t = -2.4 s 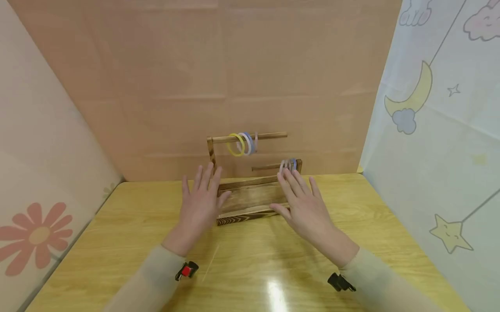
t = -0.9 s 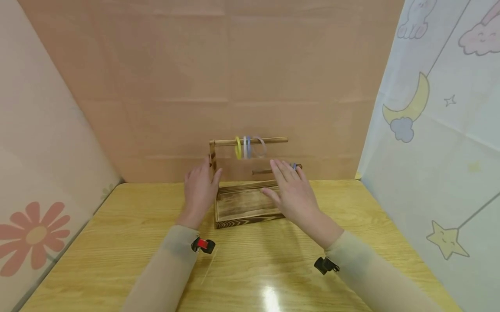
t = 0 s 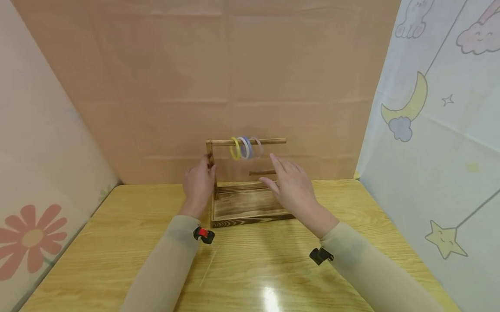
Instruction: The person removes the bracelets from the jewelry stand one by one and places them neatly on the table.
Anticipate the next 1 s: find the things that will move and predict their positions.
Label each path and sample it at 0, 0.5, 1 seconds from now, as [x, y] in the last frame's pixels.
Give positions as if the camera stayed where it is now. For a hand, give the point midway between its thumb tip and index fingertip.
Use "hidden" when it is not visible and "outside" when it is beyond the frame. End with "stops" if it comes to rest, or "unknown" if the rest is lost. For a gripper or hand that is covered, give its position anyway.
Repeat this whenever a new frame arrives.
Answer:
right hand: [270, 168] [262, 158] [261, 153]

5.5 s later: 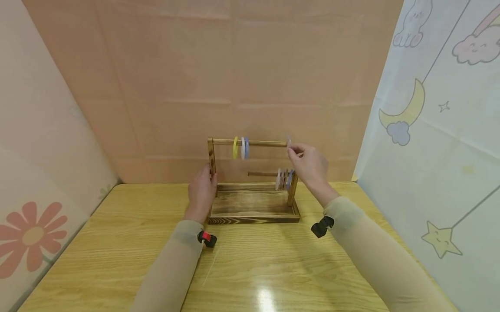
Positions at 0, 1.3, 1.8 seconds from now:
translucent pale pink bracelet: [289, 149] [300, 154] [293, 167]
left hand: [217, 173] [213, 157] [213, 157]
right hand: [292, 149] [306, 158] [301, 170]

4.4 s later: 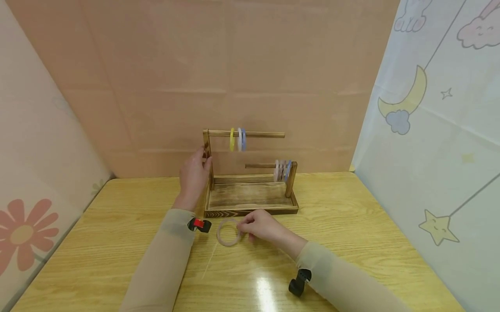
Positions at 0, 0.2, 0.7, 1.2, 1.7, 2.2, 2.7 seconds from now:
right hand: [240, 232] [240, 233] [241, 233] [242, 233] [242, 233] [243, 221] [250, 188]

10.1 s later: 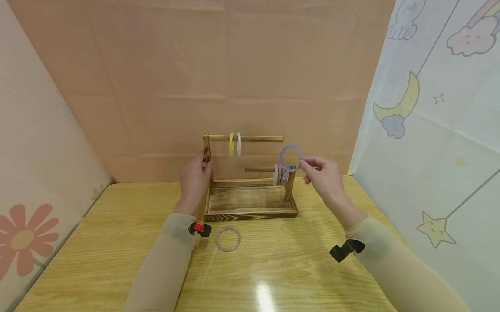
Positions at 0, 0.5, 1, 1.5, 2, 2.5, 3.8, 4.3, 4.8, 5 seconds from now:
blue bracelet: [291, 158] [278, 174] [265, 196] [258, 218] [255, 226] [255, 230] [254, 237] stops
right hand: [303, 163] [292, 178] [278, 199] [270, 217] [267, 226] [267, 229] [266, 234] [267, 231] [263, 205] [262, 193]

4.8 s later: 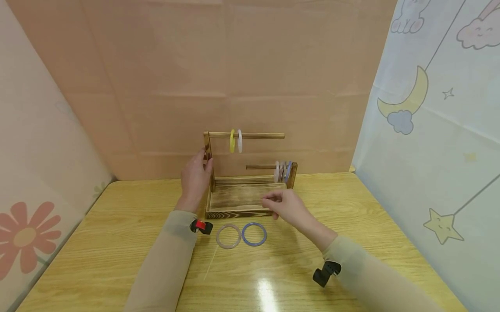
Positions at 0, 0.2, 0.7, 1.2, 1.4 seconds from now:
right hand: [264, 203] [263, 190] [260, 175] [257, 160] [255, 155]

